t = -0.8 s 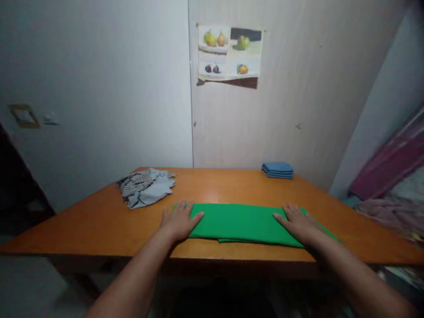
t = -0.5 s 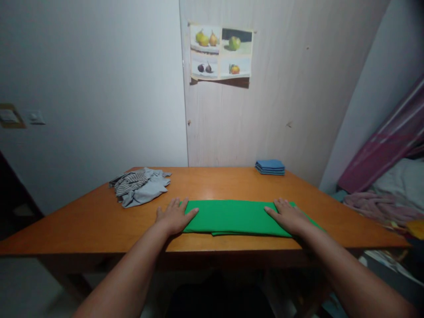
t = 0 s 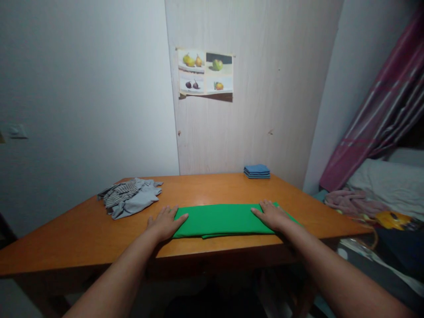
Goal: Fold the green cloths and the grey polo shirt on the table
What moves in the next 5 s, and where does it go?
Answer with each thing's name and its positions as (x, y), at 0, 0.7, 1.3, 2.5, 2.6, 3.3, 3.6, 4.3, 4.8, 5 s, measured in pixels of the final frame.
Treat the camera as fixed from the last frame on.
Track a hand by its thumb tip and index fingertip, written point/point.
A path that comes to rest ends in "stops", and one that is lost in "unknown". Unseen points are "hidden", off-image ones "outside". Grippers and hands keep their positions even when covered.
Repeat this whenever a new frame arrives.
green cloth: (224, 220) (233, 219) (231, 218) (249, 216) (249, 216) (247, 214) (240, 208) stops
left hand: (187, 216)/(177, 207) (170, 222)/(158, 224) (172, 214)/(167, 215) (203, 205)/(202, 205) (202, 206)/(202, 205) (210, 214)/(214, 208) (217, 219)/(214, 208) (220, 222)/(218, 210) (224, 226)/(218, 209) (225, 228)/(218, 208)
right hand: (253, 210)/(260, 203) (197, 230)/(201, 209) (177, 255)/(186, 225) (220, 214)/(216, 209) (212, 220)/(211, 209) (215, 230)/(210, 223) (219, 233)/(213, 230) (222, 229)/(214, 224) (246, 213)/(245, 207) (279, 205)/(283, 203)

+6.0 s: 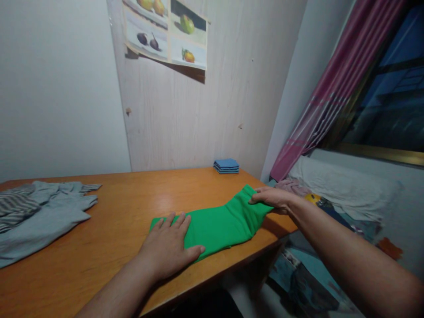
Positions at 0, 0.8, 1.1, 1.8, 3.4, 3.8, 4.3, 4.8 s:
green cloth: (215, 228) (199, 235) (196, 234) (194, 234) (180, 227) (185, 228) (166, 238) (161, 241)
left hand: (204, 246)/(190, 218) (205, 248)/(192, 218) (205, 248)/(192, 219) (204, 247)/(192, 218) (188, 243)/(184, 233) (187, 239)/(184, 231) (179, 235)/(181, 229) (146, 219)/(149, 217)
right hand: (252, 201)/(251, 203) (209, 214)/(209, 221) (202, 222)/(201, 210) (199, 221)/(199, 208) (197, 242)/(189, 224) (201, 224)/(201, 212) (182, 255)/(173, 229) (176, 276)/(156, 258)

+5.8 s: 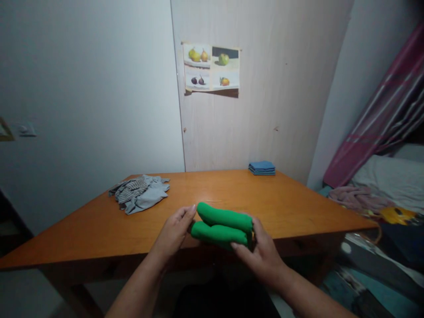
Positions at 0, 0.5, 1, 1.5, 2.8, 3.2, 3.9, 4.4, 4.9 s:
green cloth: (223, 225) (246, 260) (242, 265) (239, 269) (246, 266) (240, 262) (259, 273) (253, 269) (267, 271)
left hand: (197, 208)/(200, 213) (222, 250)/(221, 224) (231, 255)/(223, 246) (230, 250)/(221, 245) (233, 242)/(217, 234) (251, 261)/(236, 244) (236, 271)/(237, 253) (227, 262)/(232, 248) (254, 296)/(256, 269)
right hand: (237, 243)/(239, 216) (265, 241)/(252, 230) (265, 271)/(254, 226) (257, 267)/(257, 256) (258, 278)/(257, 251) (237, 282)/(244, 251) (267, 287)/(271, 273) (273, 282)/(274, 273) (275, 280)/(281, 271)

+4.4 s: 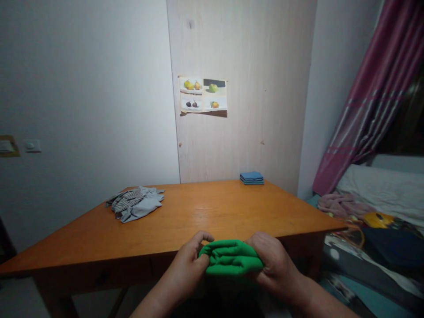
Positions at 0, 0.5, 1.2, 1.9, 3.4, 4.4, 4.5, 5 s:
green cloth: (231, 261) (240, 261) (237, 260) (240, 258) (220, 277) (216, 269) stops
left hand: (210, 259)/(215, 246) (228, 282)/(231, 259) (219, 268)/(213, 273) (222, 249)/(223, 237) (203, 244)/(206, 241) (212, 253)/(215, 241) (211, 249)/(213, 239) (216, 251)/(217, 241)
right hand: (244, 269)/(247, 264) (246, 268)/(254, 263) (243, 273)/(248, 262) (244, 268)/(255, 262) (235, 267)/(239, 260) (251, 239)/(245, 236) (250, 248)/(243, 241) (231, 264)/(228, 245)

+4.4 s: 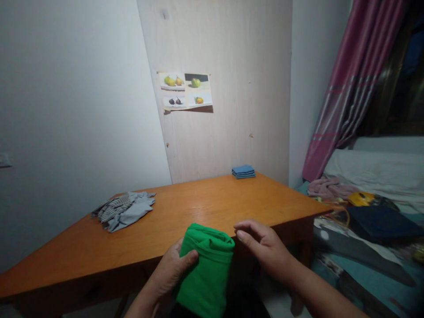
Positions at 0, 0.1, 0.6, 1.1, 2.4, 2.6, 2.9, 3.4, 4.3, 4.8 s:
green cloth: (206, 269) (206, 268) (206, 269) (208, 268) (211, 280) (211, 279) (211, 278) (205, 269) (203, 235) (213, 232)
left hand: (200, 253)/(205, 239) (199, 249)/(204, 238) (204, 250)/(207, 239) (205, 258)/(207, 238) (204, 277)/(211, 248) (203, 274)/(210, 248) (205, 268)/(211, 244) (199, 247)/(202, 231) (202, 249)/(200, 225) (231, 277)/(232, 241)
right hand: (239, 234)/(234, 231) (238, 243)/(231, 237) (220, 262)/(216, 243) (225, 265)/(224, 263) (233, 272)/(232, 265) (234, 271)/(232, 263) (233, 270)/(231, 260) (222, 265)/(217, 241) (221, 229)/(211, 246) (231, 235)/(225, 233)

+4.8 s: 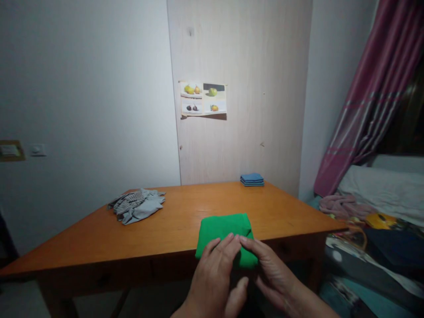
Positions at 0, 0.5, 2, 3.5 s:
green cloth: (225, 235) (242, 250) (227, 221) (258, 183)
left hand: (241, 281)/(244, 245) (205, 227)/(205, 219) (224, 223)/(219, 215) (226, 196)/(223, 200)
right hand: (242, 240)/(236, 237) (262, 243)/(250, 244) (245, 232)/(238, 234) (264, 185)/(266, 186)

